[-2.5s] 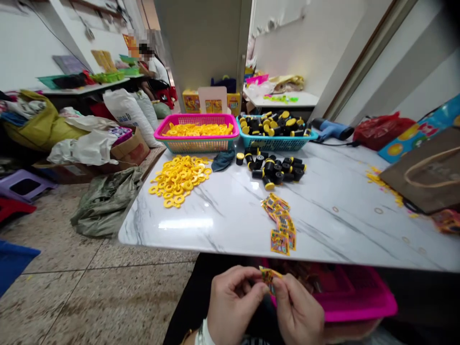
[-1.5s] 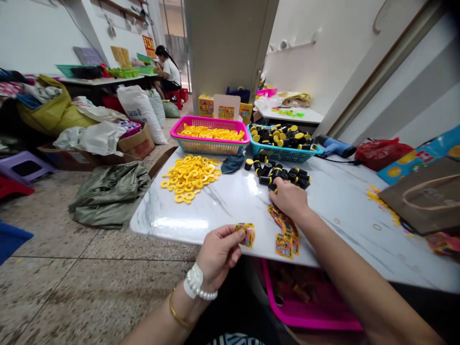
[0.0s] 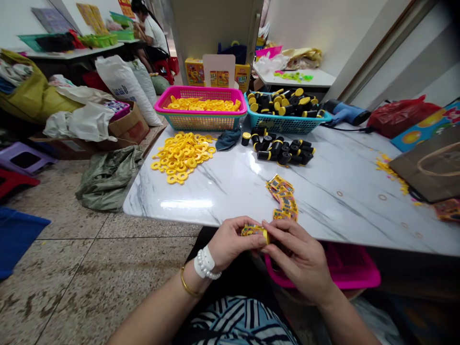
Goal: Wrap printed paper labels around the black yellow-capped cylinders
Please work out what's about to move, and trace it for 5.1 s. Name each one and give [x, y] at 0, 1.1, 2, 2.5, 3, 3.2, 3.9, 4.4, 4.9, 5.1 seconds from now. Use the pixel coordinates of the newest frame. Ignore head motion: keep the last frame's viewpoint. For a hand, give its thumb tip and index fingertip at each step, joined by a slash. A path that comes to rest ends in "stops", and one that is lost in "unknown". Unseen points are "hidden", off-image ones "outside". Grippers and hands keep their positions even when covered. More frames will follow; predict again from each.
yellow printed label: [253, 233] [280, 261] hidden hidden hidden hidden hidden hidden hidden hidden
black yellow-capped cylinder: [259, 235] [283, 266] hidden hidden hidden hidden hidden hidden hidden hidden
yellow printed label: hidden hidden [272, 218] [253, 205] [251, 205] [250, 205] [250, 212] [251, 214] [248, 227] [242, 238]
black yellow-capped cylinder: [284, 157] [284, 157] [284, 157] [282, 163] [244, 218] [223, 200] [229, 203] [227, 200] [223, 200] [223, 200]
left hand: [268, 239]/[265, 232] [288, 259]/[283, 271] [262, 222]/[271, 216] [248, 213]/[248, 198] [238, 218]/[250, 200] [229, 207]/[229, 187] [228, 199]/[232, 196] [225, 198]/[222, 189] [241, 231]/[243, 236] [236, 231]/[237, 239]
right hand: [270, 245]/[264, 226] [291, 275]/[289, 271] [300, 168]/[301, 163] [285, 158]/[291, 156] [244, 198]/[236, 190] [245, 214]/[245, 198] [250, 230]/[247, 216] [252, 221]/[250, 222] [251, 238]/[242, 236] [254, 259]/[256, 246]

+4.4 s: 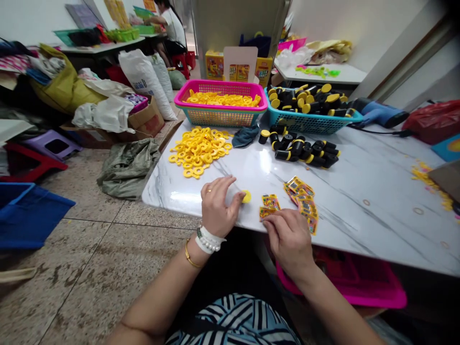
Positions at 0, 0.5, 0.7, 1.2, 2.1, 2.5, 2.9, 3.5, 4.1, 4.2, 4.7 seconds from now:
yellow printed label: [267, 214] [264, 227] [258, 238] [253, 247] [223, 238] [220, 222] [230, 224] [244, 246] [267, 266] [268, 264] [268, 277]
black yellow-capped cylinder: [244, 197] [239, 197] [239, 197] [239, 197] [239, 197] [243, 205] [246, 223] [258, 251] [273, 268] [274, 266] [269, 282]
left hand: [242, 195]/[239, 186] [258, 231]/[258, 235] [252, 230]/[251, 237] [236, 247]/[240, 250] [226, 238]/[228, 240] [217, 222]/[222, 220] [226, 222]/[229, 224] [247, 262]/[243, 236] [279, 277]/[277, 261] [280, 277]/[279, 263] [271, 257]/[267, 278]
right hand: [267, 221]/[265, 222] [267, 239]/[258, 236] [269, 260]/[274, 248] [257, 251]/[258, 265] [239, 230]/[237, 223] [241, 208]/[240, 196] [246, 229]/[246, 213] [257, 260]/[260, 241] [277, 279]/[278, 267] [278, 279]/[277, 266] [280, 283]/[276, 278]

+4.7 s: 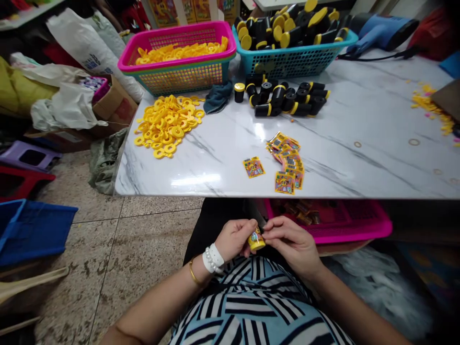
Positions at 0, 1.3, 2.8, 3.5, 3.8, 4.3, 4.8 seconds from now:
yellow printed label: [255, 239] [268, 230] hidden hidden hidden hidden hidden
black yellow-capped cylinder: [257, 242] [269, 234] hidden hidden hidden hidden hidden
yellow printed label: [253, 167] [253, 167] [253, 171] [249, 202] [243, 219] [247, 212] [246, 212]
black yellow-capped cylinder: [263, 110] [263, 110] [258, 137] [255, 139] stops
left hand: [256, 220]/[256, 239] [274, 227]/[272, 240] [248, 166]/[247, 167] [232, 214]/[238, 220] [238, 214]/[238, 213] [228, 218]/[237, 219] [235, 215]/[237, 214]
right hand: [267, 241]/[262, 238] [278, 247]/[273, 243] [255, 139]/[254, 129] [258, 205]/[258, 223] [246, 219]/[244, 227] [253, 208]/[251, 220] [251, 212]/[249, 221]

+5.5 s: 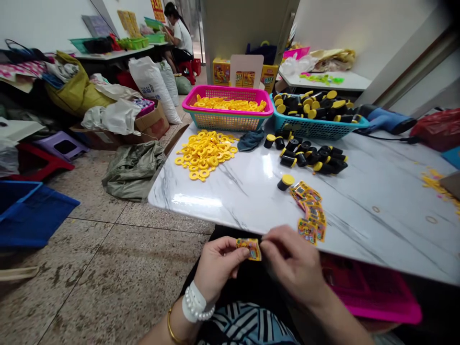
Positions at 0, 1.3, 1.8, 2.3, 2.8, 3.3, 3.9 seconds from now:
yellow printed label: [249, 249] [263, 243] [254, 252] [263, 263] [268, 257] [268, 266] [277, 269]
black yellow-capped cylinder: [285, 182] [279, 246] [271, 259] [274, 268] [275, 260] [273, 269] [280, 276]
left hand: [252, 249]/[247, 253] [259, 236]/[259, 242] [267, 261]/[263, 249] [275, 276]/[270, 259] [278, 271]/[274, 259] [278, 274]/[274, 266] [285, 275]/[279, 280]
right hand: [267, 237]/[266, 237] [272, 254]/[273, 235] [276, 269]/[271, 244] [283, 278]/[279, 263] [278, 275]/[281, 259] [275, 278]/[276, 267] [284, 282]/[284, 274]

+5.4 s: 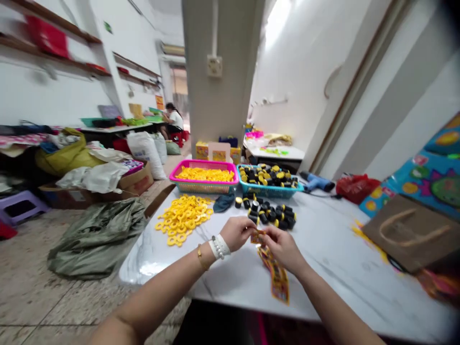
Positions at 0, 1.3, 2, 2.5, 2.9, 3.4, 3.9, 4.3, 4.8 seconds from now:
yellow printed label: [257, 236] [248, 219] [242, 221] [239, 220] [240, 221] [234, 214] [239, 216] stops
black yellow-capped cylinder: hidden hidden hidden hidden [254, 206] [249, 229] [250, 214] [251, 213] [248, 217]
left hand: [253, 232]/[256, 236] [247, 217]/[240, 222] [248, 222]/[243, 226] [242, 215]/[241, 219] [241, 218]/[241, 219] [234, 213]/[234, 214] [238, 215]/[239, 215] stops
right hand: [259, 235]/[261, 237] [250, 219]/[249, 222] [247, 221]/[247, 228] [249, 211]/[248, 211] [250, 208]/[248, 203] [247, 227]/[244, 224] [252, 211]/[250, 209] [254, 210]/[251, 208] [248, 217]/[249, 213]

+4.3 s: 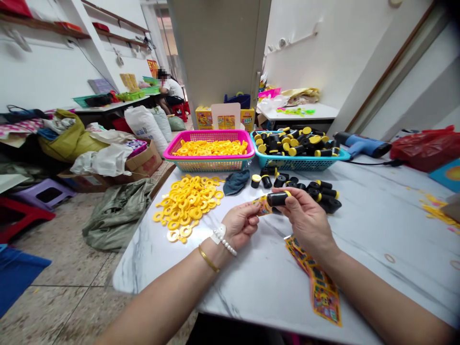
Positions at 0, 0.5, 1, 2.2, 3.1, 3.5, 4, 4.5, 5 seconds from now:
yellow printed label: [263, 204] [262, 207] [258, 207] [261, 212] [271, 219] [304, 249] hidden hidden hidden
black yellow-capped cylinder: [278, 199] [274, 206] [271, 207] [267, 213] [272, 222] [308, 251] hidden hidden hidden
yellow printed label: hidden hidden hidden hidden hidden hidden [325, 301] [325, 303] [284, 220]
left hand: [263, 204]/[261, 204] [261, 201]/[261, 206] [273, 217]/[266, 210] [275, 218]/[271, 209] [269, 206]/[271, 219] [263, 199]/[269, 214] [280, 223]/[276, 228] [287, 232]/[281, 237] [284, 225]/[276, 230]
right hand: [285, 197]/[277, 191] [274, 207]/[275, 199] [276, 215]/[270, 199] [267, 217]/[269, 214] [278, 224]/[274, 216] [321, 260]/[314, 256] [356, 307]/[341, 295] [326, 289]/[320, 292] [288, 223]/[286, 217]

